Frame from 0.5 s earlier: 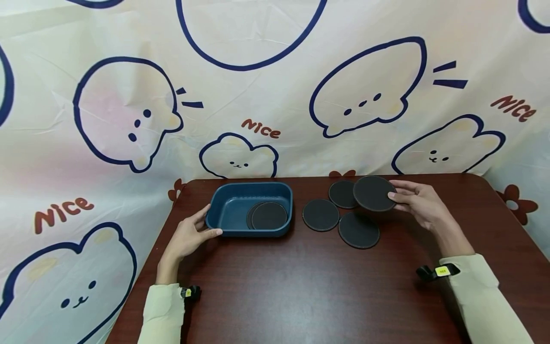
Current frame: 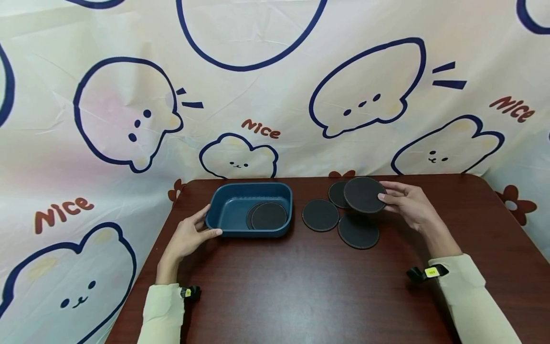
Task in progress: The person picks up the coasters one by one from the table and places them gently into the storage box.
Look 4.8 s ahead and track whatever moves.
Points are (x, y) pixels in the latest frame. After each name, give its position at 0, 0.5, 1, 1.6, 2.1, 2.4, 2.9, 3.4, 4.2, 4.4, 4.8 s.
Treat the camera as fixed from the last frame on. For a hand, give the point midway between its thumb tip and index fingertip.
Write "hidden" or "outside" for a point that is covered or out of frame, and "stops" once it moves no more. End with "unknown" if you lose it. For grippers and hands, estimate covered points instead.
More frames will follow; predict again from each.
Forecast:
round black coaster: (365, 195) (354, 197) (347, 197) (334, 198) (326, 199) (322, 199) (315, 200) (306, 199) (291, 202) (285, 203) (278, 204)
right hand: (374, 188) (363, 189) (355, 189) (342, 189) (334, 190) (330, 191) (322, 192) (314, 191) (299, 193) (293, 193) (285, 194)

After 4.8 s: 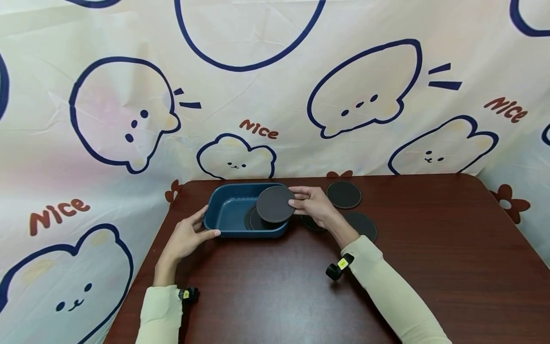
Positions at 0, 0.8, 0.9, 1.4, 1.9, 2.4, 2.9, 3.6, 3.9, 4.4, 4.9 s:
round black coaster: (276, 204) (267, 207) (267, 207) (266, 208) (269, 210) (268, 217) stops
right hand: (283, 194) (273, 196) (273, 196) (270, 197) (267, 199) (280, 192) (311, 194) (347, 201) (355, 209) (353, 221) (355, 221)

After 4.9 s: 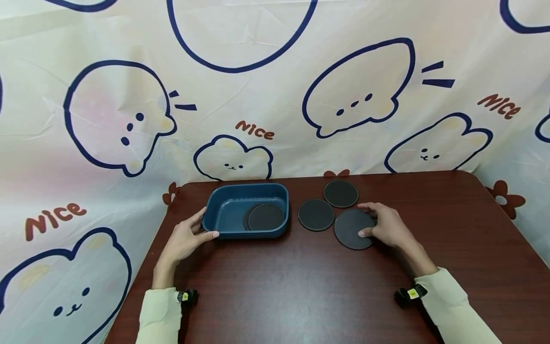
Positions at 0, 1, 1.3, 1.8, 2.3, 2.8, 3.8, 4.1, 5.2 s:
round black coaster: (355, 229) (361, 225) (362, 219) (363, 211) (362, 206) (356, 204) (342, 203) (337, 202) (319, 204)
right hand: (353, 220) (365, 215) (367, 210) (370, 203) (369, 199) (364, 197) (350, 196) (345, 194) (326, 195)

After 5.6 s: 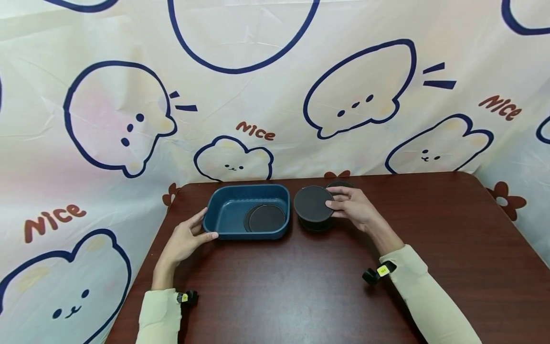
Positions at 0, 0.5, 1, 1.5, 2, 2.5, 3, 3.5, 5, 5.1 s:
round black coaster: (315, 204) (304, 203) (294, 204) (285, 205) (277, 205) (272, 207) (266, 209) (263, 210) (267, 219) (267, 219)
right hand: (321, 195) (310, 194) (300, 196) (291, 196) (283, 196) (278, 197) (270, 197) (266, 200) (307, 193) (314, 193)

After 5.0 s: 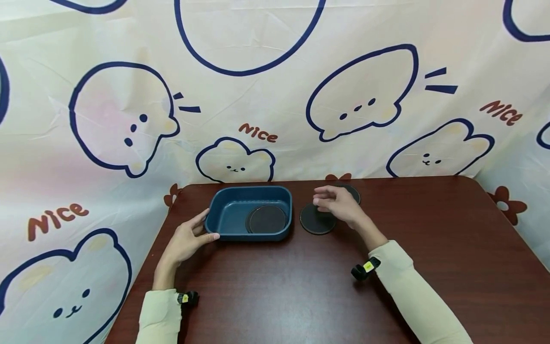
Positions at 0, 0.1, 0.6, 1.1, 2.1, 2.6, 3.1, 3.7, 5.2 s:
right hand: (309, 195) (316, 195) (339, 186) (339, 186) (348, 191) (352, 192) (355, 191) (356, 194) (349, 195)

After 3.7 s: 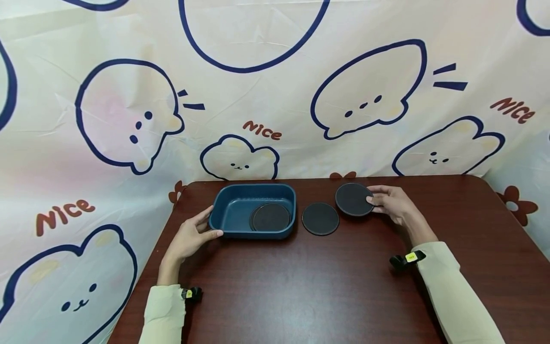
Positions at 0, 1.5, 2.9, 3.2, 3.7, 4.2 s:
round black coaster: (355, 200) (345, 201) (323, 203) (318, 203) (312, 203) (303, 204)
right hand: (361, 193) (353, 193) (330, 196) (326, 196) (319, 195) (309, 196)

